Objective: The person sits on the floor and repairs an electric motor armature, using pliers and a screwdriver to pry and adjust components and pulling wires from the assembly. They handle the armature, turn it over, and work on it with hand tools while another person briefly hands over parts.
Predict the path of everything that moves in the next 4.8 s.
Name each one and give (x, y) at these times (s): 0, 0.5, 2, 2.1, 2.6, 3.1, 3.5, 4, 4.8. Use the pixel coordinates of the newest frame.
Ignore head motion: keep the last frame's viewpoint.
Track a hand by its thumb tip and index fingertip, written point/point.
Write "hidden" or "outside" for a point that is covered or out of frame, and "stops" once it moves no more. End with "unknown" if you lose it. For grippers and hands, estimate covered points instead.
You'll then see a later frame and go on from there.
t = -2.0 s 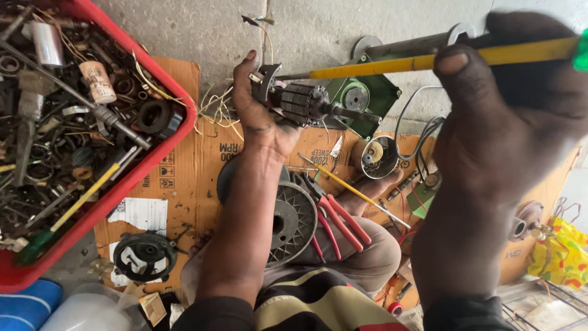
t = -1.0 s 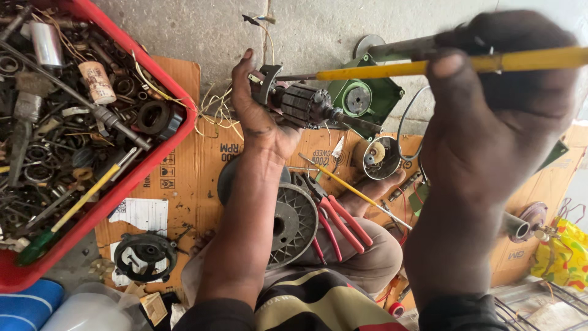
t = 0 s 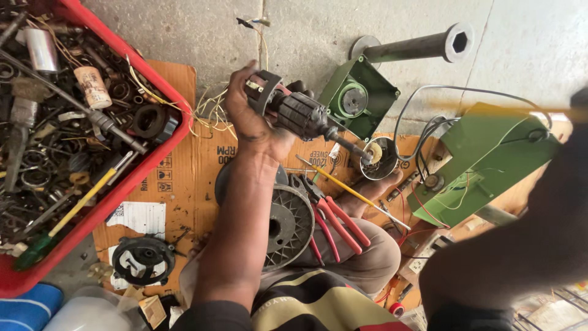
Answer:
motor armature with metal end bracket: (296, 111) (278, 134) (296, 132) (292, 134) (286, 133) (294, 126) (307, 121) (323, 122) (311, 129)
long yellow screwdriver with green handle: (514, 110) (357, 202) (361, 175) stops
left hand: (248, 65)/(264, 79) (239, 73)/(274, 87) (268, 85)/(273, 92) (265, 85)/(270, 94) (261, 89)/(261, 96) (254, 93)/(263, 94) (265, 83)/(274, 86) (318, 105)/(306, 85) (300, 119)/(297, 98)
right hand: (554, 155)/(559, 140) (350, 208)/(351, 194) (298, 107)/(299, 99) (293, 107)/(295, 100) (295, 112)/(293, 99) (402, 122)/(403, 122) (341, 158)/(340, 113) (339, 151)/(332, 124) (336, 160)/(319, 132)

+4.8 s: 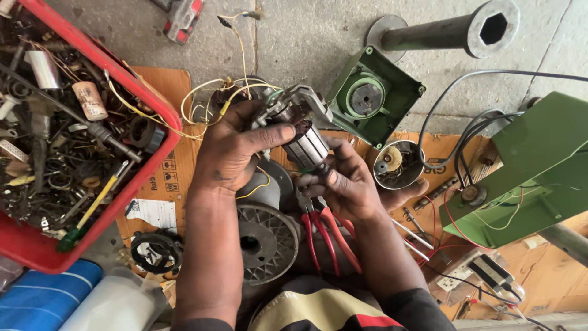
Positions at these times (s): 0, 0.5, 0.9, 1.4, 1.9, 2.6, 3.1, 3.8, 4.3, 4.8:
motor armature with metal end bracket: (302, 139) (302, 141) (300, 137) (298, 138) (296, 138) (289, 126) (292, 124) (287, 119) (287, 119) (301, 132)
left hand: (284, 131)/(284, 105) (289, 131)/(285, 108) (288, 131)/(281, 103) (284, 131)/(280, 106) (280, 130)/(276, 106) (272, 121)/(266, 90) (272, 120)/(263, 89) (258, 99)/(254, 86) (250, 101)/(247, 89) (279, 128)/(275, 102)
right hand: (331, 173)/(318, 138) (337, 144)/(293, 157) (328, 154)/(307, 143) (319, 159)/(307, 138) (309, 166)/(306, 140) (325, 171)/(321, 169) (330, 167)/(326, 160) (332, 157)/(322, 163) (334, 158)/(326, 158) (330, 159)/(326, 146)

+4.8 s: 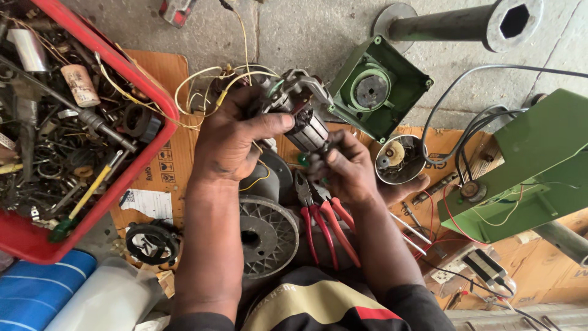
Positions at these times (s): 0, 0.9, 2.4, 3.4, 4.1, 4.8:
motor armature with metal end bracket: (303, 124) (298, 137) (293, 138) (292, 130) stops
left hand: (281, 120)/(278, 92) (281, 127)/(280, 97) (281, 126)/(278, 94) (277, 102)/(272, 85) (249, 78)/(266, 75) (269, 87)/(277, 87)
right hand: (332, 152)/(328, 139) (319, 173)/(312, 148) (313, 169)/(307, 154) (307, 182)/(303, 142) (305, 179)/(303, 139) (316, 172)/(318, 134)

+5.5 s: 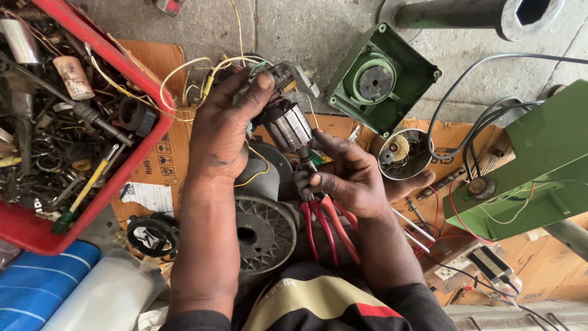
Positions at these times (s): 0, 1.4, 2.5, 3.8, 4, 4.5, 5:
motor armature with metal end bracket: (285, 121) (288, 126) (311, 131) (321, 167) (320, 153) (320, 166) (311, 165)
left hand: (261, 80)/(265, 69) (271, 113)/(264, 78) (253, 131)/(224, 97) (207, 91)/(166, 66) (212, 105)/(170, 72) (268, 135)/(229, 89) (261, 135)/(237, 99)
right hand: (317, 180)/(318, 135) (314, 182)/(312, 137) (284, 131)/(266, 130) (308, 119)/(289, 100) (306, 101)/(277, 97) (281, 137)/(262, 91) (274, 137)/(261, 92)

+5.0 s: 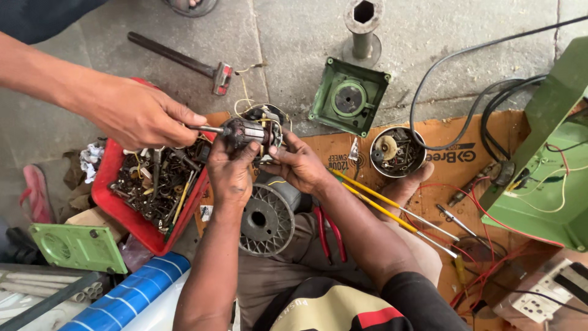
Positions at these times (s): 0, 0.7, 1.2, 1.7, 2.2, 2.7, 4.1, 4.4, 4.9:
motor armature with metal end bracket: (249, 134) (230, 110) (207, 111) stops
left hand: (258, 144)/(240, 124) (241, 127)/(214, 96) (203, 153)/(186, 136) (161, 231)/(148, 231) (159, 216)/(151, 216) (165, 211)/(161, 210) (124, 225)/(113, 226) (137, 222)/(127, 224) (141, 221)/(130, 223)
right hand: (268, 145)/(263, 121) (281, 145)/(279, 127) (313, 155)/(314, 140) (362, 177)/(361, 169) (356, 179)/(359, 169) (269, 110)/(268, 90) (390, 190)/(394, 184) (391, 192)/(396, 184) (380, 201)/(391, 190)

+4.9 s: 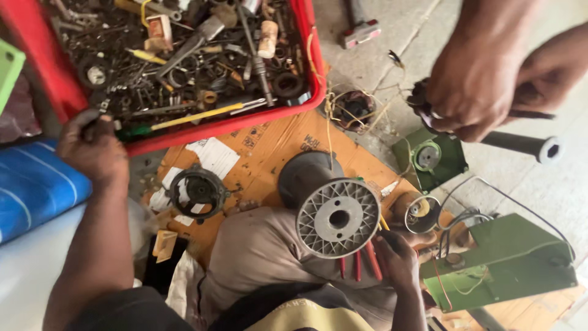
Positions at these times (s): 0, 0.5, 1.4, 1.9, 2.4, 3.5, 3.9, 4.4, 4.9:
long yellow screwdriver with green handle: (381, 225) (381, 225) (381, 225) (381, 225) (386, 227) (414, 274) stops
thin metal rod: hidden hidden hidden hidden (348, 157) (413, 177) (429, 175) (424, 171) (407, 200)
left hand: (100, 88)/(84, 81) (293, 81)/(284, 59) (382, 58)/(381, 67) (408, 93)/(403, 113) (462, 110)/(438, 103) (437, 170)/(415, 161) (447, 123)/(432, 109) (388, 121)/(380, 105) (464, 216)/(466, 206)
right hand: (380, 237)/(383, 230) (385, 237)/(387, 229) (426, 314)/(427, 309) (392, 249)/(392, 241) (357, 211)/(359, 197) (396, 200)/(384, 189) (412, 191)/(402, 179) (417, 192)/(400, 176) (387, 206)/(370, 190)

